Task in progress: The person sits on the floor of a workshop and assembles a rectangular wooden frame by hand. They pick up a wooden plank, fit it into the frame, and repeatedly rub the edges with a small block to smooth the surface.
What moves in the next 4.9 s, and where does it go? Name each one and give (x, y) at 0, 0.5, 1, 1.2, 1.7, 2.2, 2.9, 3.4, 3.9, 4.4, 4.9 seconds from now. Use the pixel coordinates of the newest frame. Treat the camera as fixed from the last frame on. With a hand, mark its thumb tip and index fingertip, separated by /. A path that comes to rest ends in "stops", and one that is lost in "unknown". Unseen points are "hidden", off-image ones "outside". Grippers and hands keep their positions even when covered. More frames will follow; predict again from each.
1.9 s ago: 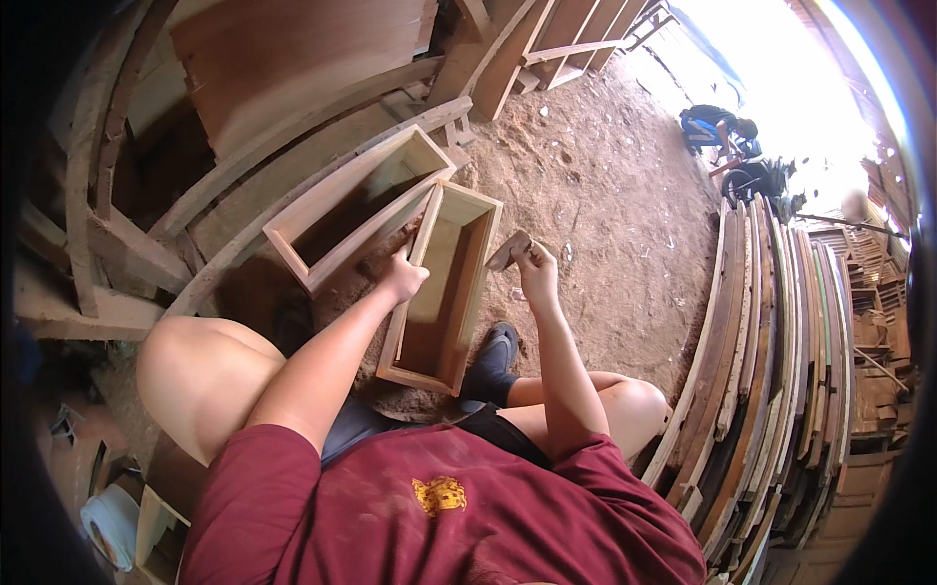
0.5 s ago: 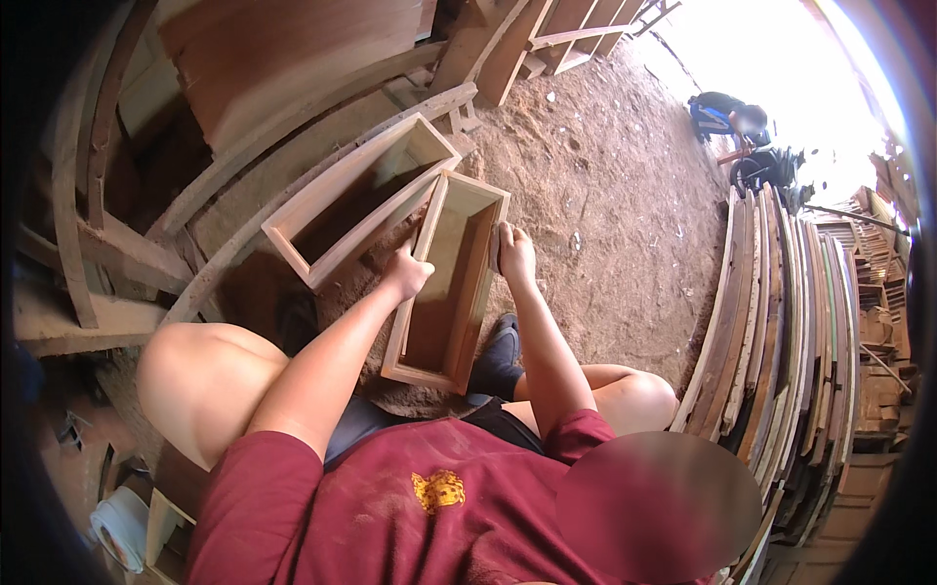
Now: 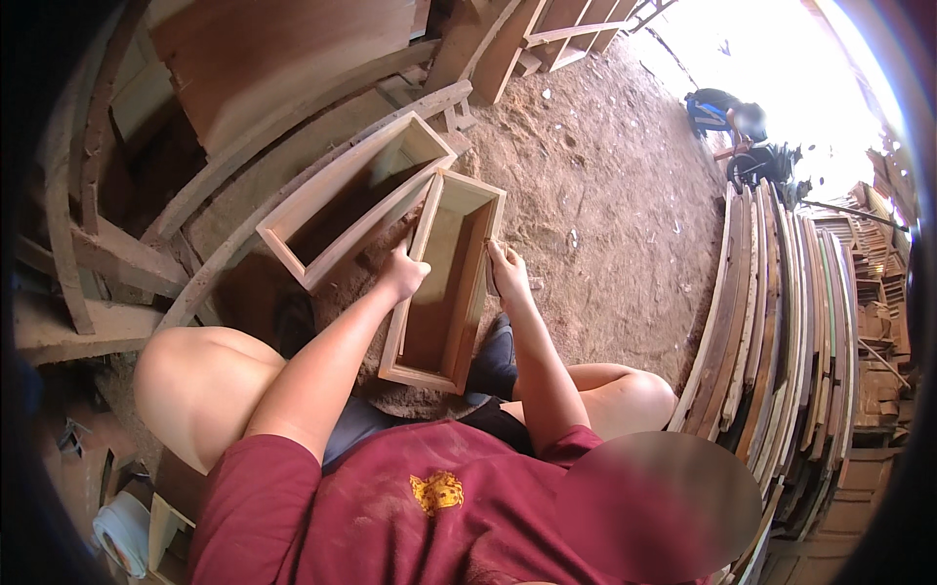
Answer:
small folded sandpaper block: (492, 269) (488, 256) (478, 253) (486, 243) (491, 236) (494, 222) (493, 223) (486, 247) (485, 265) (486, 261) (496, 222)
right hand: (493, 241)/(486, 249) (493, 232)/(493, 244) (487, 233)/(489, 240) (493, 227)/(494, 237) (497, 217)/(500, 227) (505, 201)/(507, 213) (496, 196)/(497, 208) (494, 223)/(495, 234) (493, 239)/(493, 251) (491, 234)/(492, 245) (499, 199)/(506, 208)

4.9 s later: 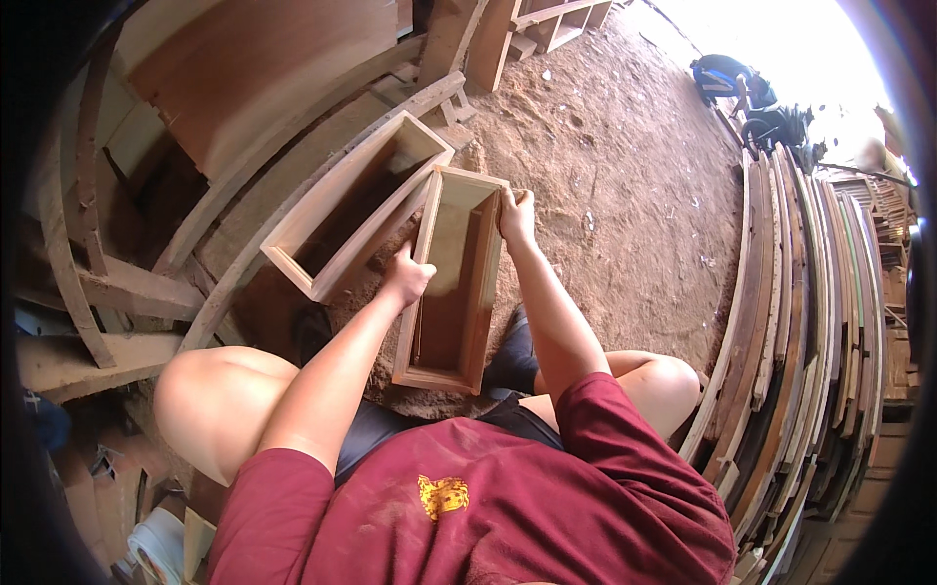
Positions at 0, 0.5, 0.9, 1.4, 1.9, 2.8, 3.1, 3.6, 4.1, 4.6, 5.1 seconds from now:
small folded sandpaper block: (504, 212) (494, 201) (500, 197) (496, 210) (486, 209) (496, 213) (496, 206) (501, 209) (491, 261) (498, 212) (483, 343)
right hand: (504, 188)/(513, 197) (508, 178)/(517, 188) (505, 174)/(515, 183) (502, 184)/(515, 186) (494, 183)/(505, 189) (501, 184)/(511, 191) (501, 182)/(510, 188) (504, 186)/(513, 191) (494, 230)/(502, 234) (500, 187)/(509, 193) (484, 314)/(494, 313)

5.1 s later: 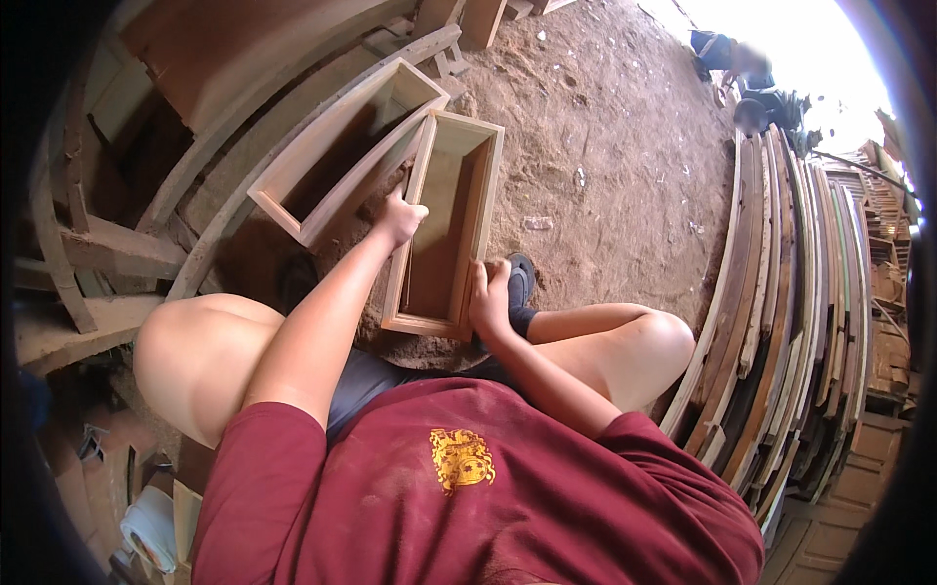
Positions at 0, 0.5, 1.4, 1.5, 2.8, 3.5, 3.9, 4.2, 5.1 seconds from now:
small folded sandpaper block: (476, 290) (478, 287) (490, 158) (491, 165) (479, 250) (479, 243) (473, 276) (474, 278) (481, 170)
right hand: (478, 260)/(487, 260) (484, 258)/(492, 259) (497, 134)/(511, 138) (496, 141)/(511, 144) (482, 230)/(487, 222) (484, 216)/(492, 211) (479, 248)/(486, 241) (481, 246)/(491, 238) (491, 144)/(501, 146)

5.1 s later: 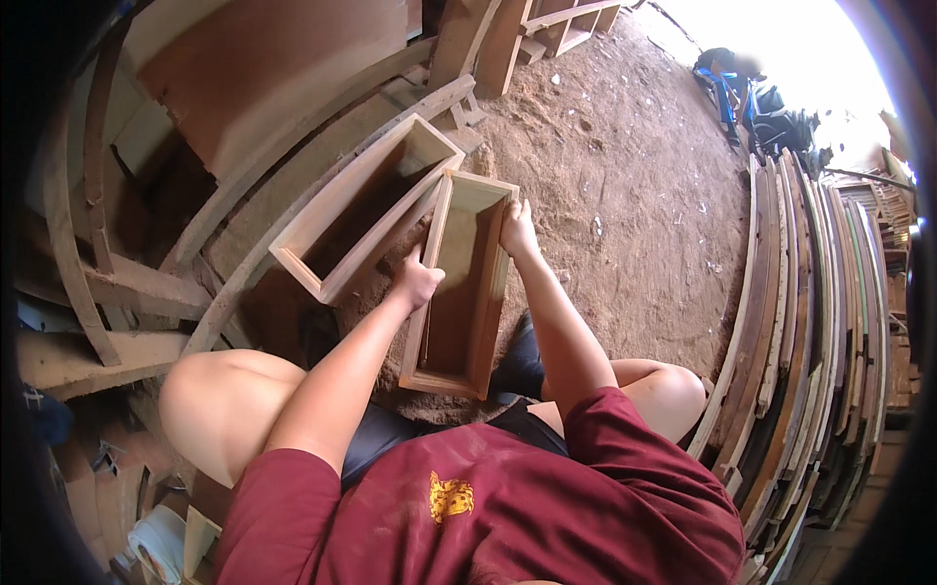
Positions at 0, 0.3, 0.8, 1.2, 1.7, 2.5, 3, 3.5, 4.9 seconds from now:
small folded sandpaper block: (507, 225) (512, 204) (519, 204) (500, 317) (508, 307) (513, 280) (506, 230) (506, 249) (527, 207)
right hand: (516, 200)/(526, 201) (519, 186)/(525, 183) (526, 178)/(536, 180) (506, 289)/(521, 277) (509, 281)/(518, 268) (514, 251)/(525, 240) (491, 236)/(518, 205) (498, 248)/(515, 222) (523, 192)/(538, 189)

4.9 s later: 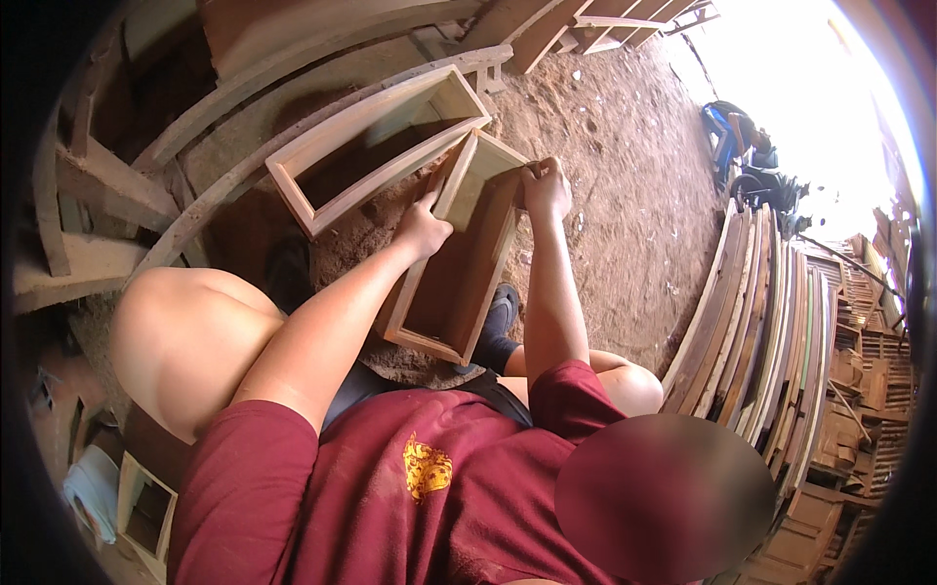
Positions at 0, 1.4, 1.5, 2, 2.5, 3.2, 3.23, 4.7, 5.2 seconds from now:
small folded sandpaper block: (527, 184) (521, 186) (527, 194) (476, 330) (481, 327) (483, 312) (482, 306) (505, 312) (507, 319)
left hand: (444, 225)/(438, 194) (445, 225)/(437, 194) (446, 224)/(438, 194) (445, 223)/(433, 188) (443, 222)/(434, 191) (457, 237)/(469, 182) (456, 237)/(468, 182) unknown
right hand: (529, 170)/(542, 170) (528, 170)/(538, 173) (525, 180)/(536, 179) (474, 317)/(490, 318) (476, 315)/(491, 320) (490, 292)/(485, 294) (489, 288)/(485, 290) (501, 308)/(508, 301) (505, 320)/(506, 312)

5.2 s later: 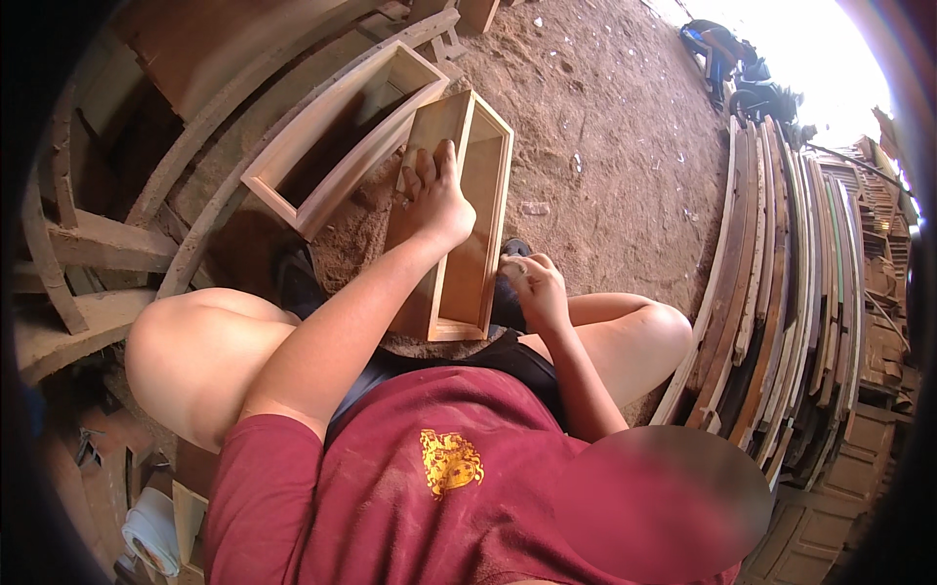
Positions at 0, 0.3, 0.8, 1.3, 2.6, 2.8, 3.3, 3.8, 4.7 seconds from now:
small folded sandpaper block: (512, 271) (505, 264) (507, 260) (499, 279) (503, 235) (496, 260) (493, 206) (505, 178) (500, 201)
right hand: (510, 272)/(511, 264) (500, 291)/(496, 271) (504, 260)/(520, 238) (497, 271)/(504, 270) (497, 225)/(508, 232) (495, 253)/(506, 259) (497, 196)/(505, 206) (502, 173)/(510, 179) (505, 189)/(512, 197)

